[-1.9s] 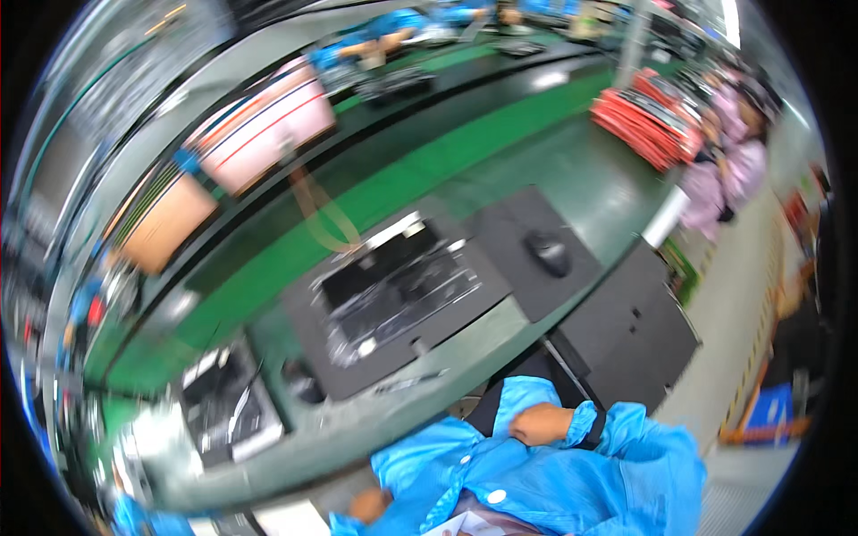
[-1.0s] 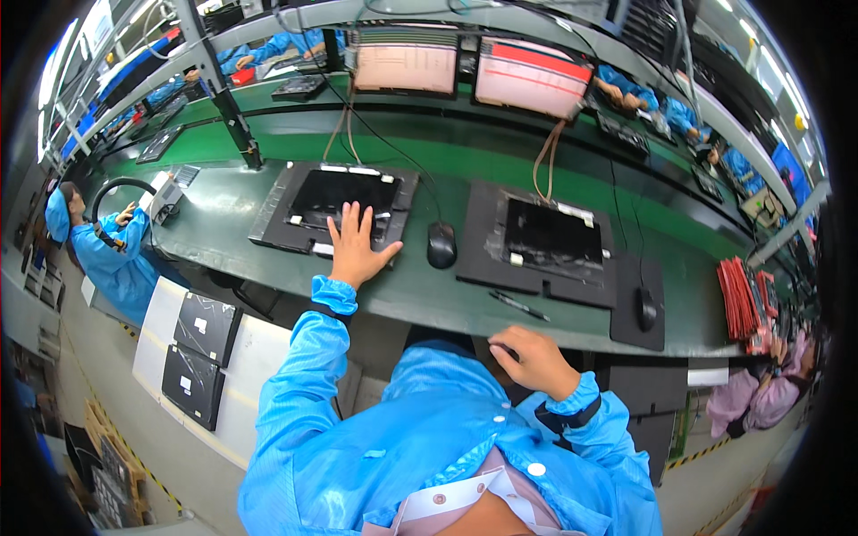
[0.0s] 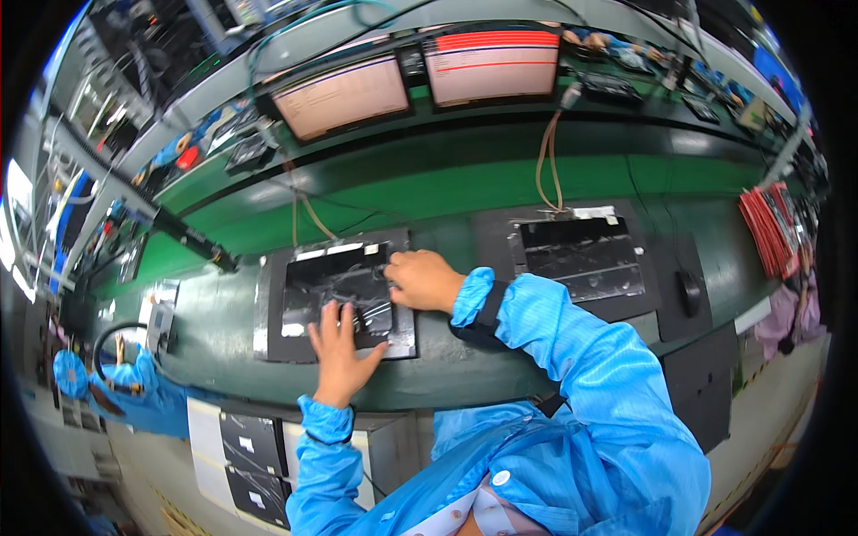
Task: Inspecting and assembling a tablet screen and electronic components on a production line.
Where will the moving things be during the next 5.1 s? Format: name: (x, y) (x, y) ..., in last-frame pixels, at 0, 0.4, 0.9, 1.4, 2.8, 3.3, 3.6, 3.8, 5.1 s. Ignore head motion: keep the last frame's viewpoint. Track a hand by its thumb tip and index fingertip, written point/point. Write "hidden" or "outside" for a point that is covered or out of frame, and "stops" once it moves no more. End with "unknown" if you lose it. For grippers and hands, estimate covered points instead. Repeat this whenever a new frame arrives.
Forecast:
film-wrapped tablet with grey back: (335, 292) (318, 293) (224, 339) (400, 410) (492, 328) (478, 350) (430, 356) (447, 350) (489, 344)
black pen: hidden hidden hidden hidden (547, 375) (593, 356) (564, 333) stops
black foam sheet: (697, 389) (697, 389) (697, 389) (697, 389) (697, 389) (697, 389) (697, 389) (697, 389) (716, 375)
thin black USB cable: (391, 268) (396, 261) (402, 253) (407, 245) stops
left hand: (381, 347)/(345, 305) (316, 332)/(314, 294) (263, 373)/(250, 361) (383, 435)/(383, 415) (499, 365)/(493, 348) (469, 389)/(467, 373) (423, 384)/(423, 364) (438, 376)/(438, 355) (457, 360)/(466, 335)
right hand: (395, 293)/(395, 281) (365, 302)/(366, 292) (460, 312)/(465, 292) (533, 343)/(546, 335) (523, 370)/(519, 357) (584, 358)/(588, 339) (570, 358)/(589, 332) (604, 365)/(620, 343) (721, 423)/(715, 419)

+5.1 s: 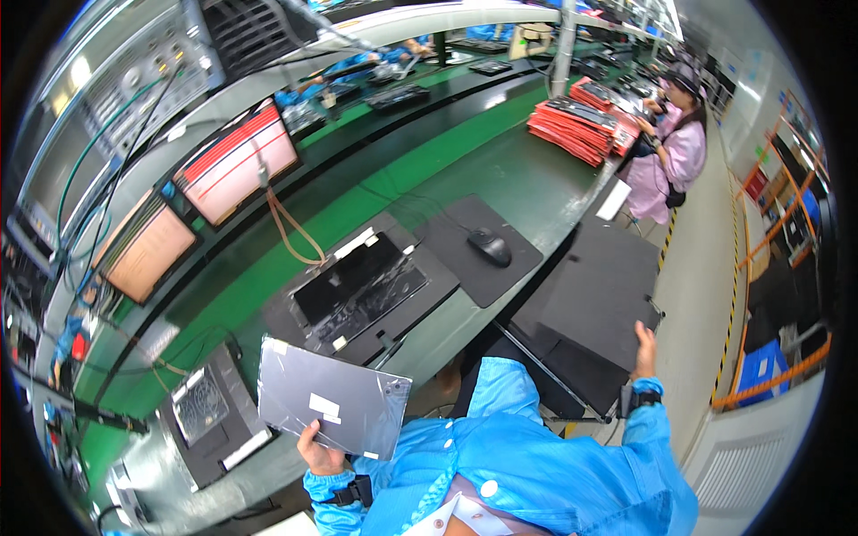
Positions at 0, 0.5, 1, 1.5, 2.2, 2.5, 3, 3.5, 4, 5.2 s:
film-wrapped tablet with grey back: (332, 398) (288, 511) outside outside outside outside outside outside stops
black foam sheet: (601, 288) (487, 242) outside outside outside stops
left hand: (313, 423)/(314, 399) (287, 534)/(274, 507) outside outside outside outside outside (328, 462)/(319, 452) (379, 348)/(357, 319) (364, 304)/(384, 287)
right hand: (640, 320)/(635, 320) (577, 263)/(547, 242) outside (334, 516)/(347, 507) (310, 498)/(330, 510) (313, 512)/(329, 503) (307, 518)/(297, 500) (360, 380)/(354, 367) (416, 259)/(409, 252) (411, 247)/(407, 235)

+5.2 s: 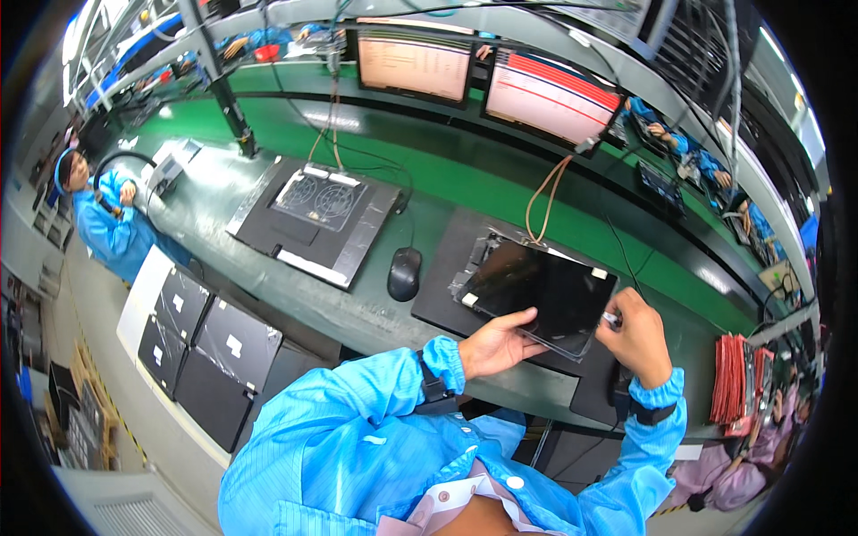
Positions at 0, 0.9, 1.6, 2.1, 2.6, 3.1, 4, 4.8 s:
film-wrapped black tablet: (539, 295) (283, 233) (286, 237) (281, 239) (284, 233) (281, 233) (284, 236) (314, 212)
thin black USB cable: (404, 202) (404, 202) (404, 202) (404, 202) (401, 223) (329, 221) (336, 227) (394, 220)
black USB cable with silver plug: (610, 319) (542, 331) stops
left hand: (530, 310)/(551, 317) (286, 251)/(289, 237) (288, 256)/(291, 244) (287, 258)/(290, 244) (282, 260)/(286, 244) (281, 260)/(286, 244) (286, 261)/(294, 245) (315, 227)/(330, 234)
right hand: (604, 325)/(612, 316) (398, 279)/(414, 249) (397, 286)/(409, 257) (411, 237)/(410, 218) (400, 231)/(406, 223) (336, 230)/(336, 221) (339, 232)/(335, 224) (351, 267)/(341, 239)

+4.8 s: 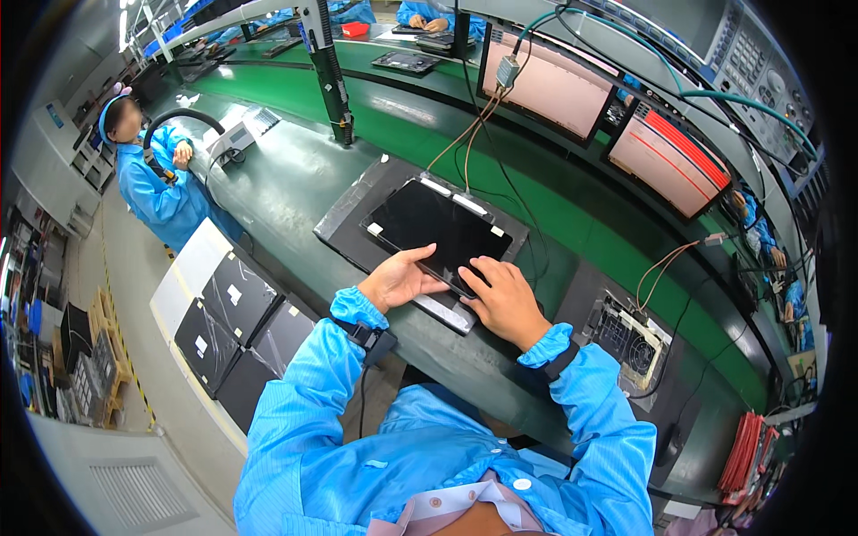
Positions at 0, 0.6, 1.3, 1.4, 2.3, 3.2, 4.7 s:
left hand: (432, 248)/(445, 257) (412, 243)/(391, 201) (411, 265)/(398, 213) (409, 266)/(399, 213) (430, 314)/(413, 286) (425, 313)/(408, 279) (442, 316)/(421, 279)
right hand: (467, 302)/(465, 271) (468, 305)/(476, 269) (480, 387)/(478, 349) (503, 405)/(502, 374) (623, 431)/(645, 421) (633, 427)/(649, 421) (617, 439)/(639, 431)

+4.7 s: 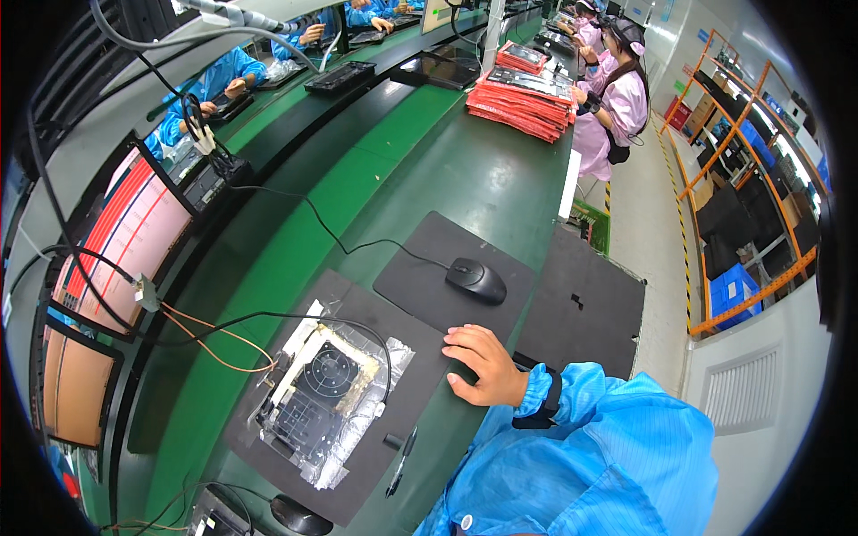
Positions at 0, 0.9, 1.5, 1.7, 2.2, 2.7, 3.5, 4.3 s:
right hand: (453, 375)/(447, 350) (462, 378)/(453, 354) (455, 363)/(450, 343) (449, 360)/(446, 340) (451, 345)/(448, 326) (453, 325)/(450, 304) (471, 285)/(466, 261) (464, 295)/(461, 255)

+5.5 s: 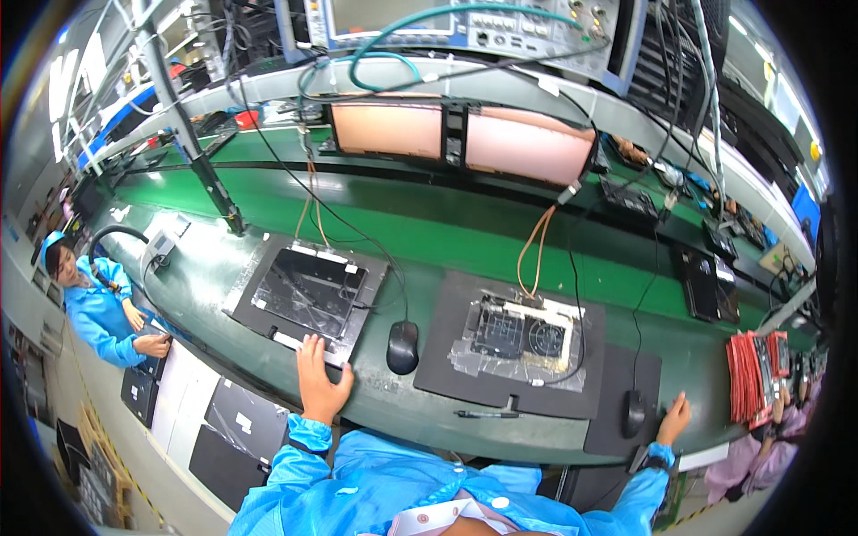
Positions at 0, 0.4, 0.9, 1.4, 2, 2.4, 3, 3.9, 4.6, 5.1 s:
black foam tray: (704, 285) (704, 285) (704, 285) (704, 285) (684, 274) (689, 280) (688, 279) (699, 388) (704, 376) (704, 376)
glossy black tablet: (698, 287) (698, 287) (698, 287) (698, 287) (673, 266) (676, 275) (671, 273) (691, 429) (702, 422) (702, 422)
glossy black tablet: (725, 289) (725, 289) (725, 289) (725, 289) (716, 275) (719, 284) (719, 288) (715, 347) (715, 336) (743, 366)
left hand: (345, 366)/(317, 339) (361, 371)/(337, 344) (348, 370)/(331, 343) (336, 368)/(323, 341) (333, 371)/(317, 344) (342, 364)/(322, 337) (334, 366)/(316, 337) (339, 361)/(319, 336) (328, 375)/(306, 345) (194, 313)/(209, 292)
right hand: (685, 393)/(675, 401) (686, 395)/(680, 400) (681, 390)/(673, 403) (701, 326)/(695, 336) (676, 284)/(676, 289) (681, 289)/(681, 295) (667, 292)/(665, 293) (718, 427)/(715, 436) (682, 345)/(696, 333) (768, 376)/(766, 372)

